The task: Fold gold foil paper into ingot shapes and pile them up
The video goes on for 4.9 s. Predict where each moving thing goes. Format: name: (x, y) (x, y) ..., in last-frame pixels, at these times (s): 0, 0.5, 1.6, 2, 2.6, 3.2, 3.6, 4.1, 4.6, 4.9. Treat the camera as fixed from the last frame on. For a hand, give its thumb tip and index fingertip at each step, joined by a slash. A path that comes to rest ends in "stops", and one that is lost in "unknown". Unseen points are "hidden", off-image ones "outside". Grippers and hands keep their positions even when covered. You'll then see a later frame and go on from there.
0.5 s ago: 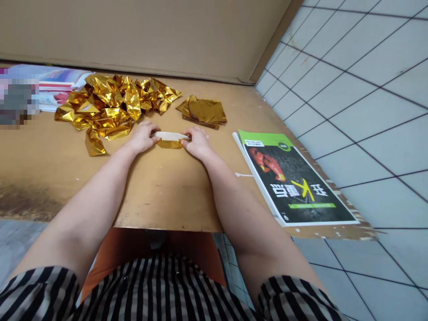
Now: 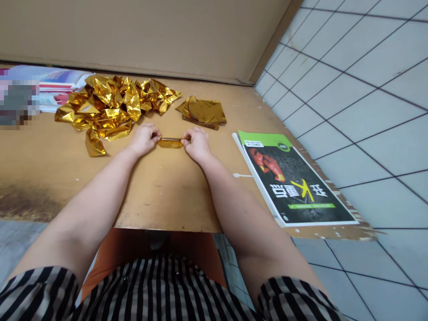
left hand: (157, 138)/(159, 139) (158, 144)/(159, 142) (165, 144)/(173, 146) (167, 146)/(177, 142) (162, 142)/(165, 143) (174, 147)/(179, 143) (168, 145)/(169, 144) (166, 143)/(169, 145) (170, 144)/(172, 143) (174, 149)/(178, 140)
right hand: (182, 140)/(180, 140) (183, 143)/(179, 144) (184, 140)/(179, 142) (166, 146)/(164, 134) (172, 147)/(176, 135) (170, 146)/(176, 135) (170, 146)/(177, 137) (161, 151)/(165, 137) (169, 148)/(174, 137) (169, 149)/(174, 137)

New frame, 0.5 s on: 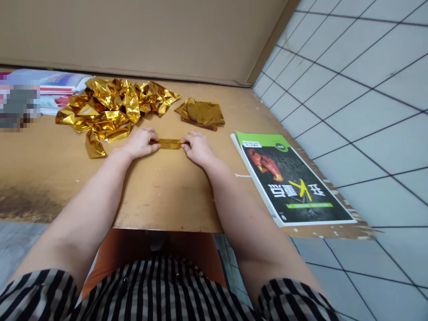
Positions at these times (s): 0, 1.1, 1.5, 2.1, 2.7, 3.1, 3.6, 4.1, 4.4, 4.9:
left hand: (157, 145)/(158, 143) (164, 145)/(172, 147) (166, 147)/(176, 143) (161, 144)/(164, 145) (173, 148)/(178, 144) (167, 147)/(168, 146) (165, 144)/(168, 146) (169, 145)/(171, 144) (173, 150)/(177, 141) (164, 144)/(162, 145)
right hand: (182, 144)/(178, 145) (183, 142)/(178, 143) (166, 147)/(163, 136) (172, 148)/(175, 136) (169, 147)/(175, 137) (169, 147)/(176, 138) (160, 152)/(164, 138) (168, 149)/(173, 138) stops

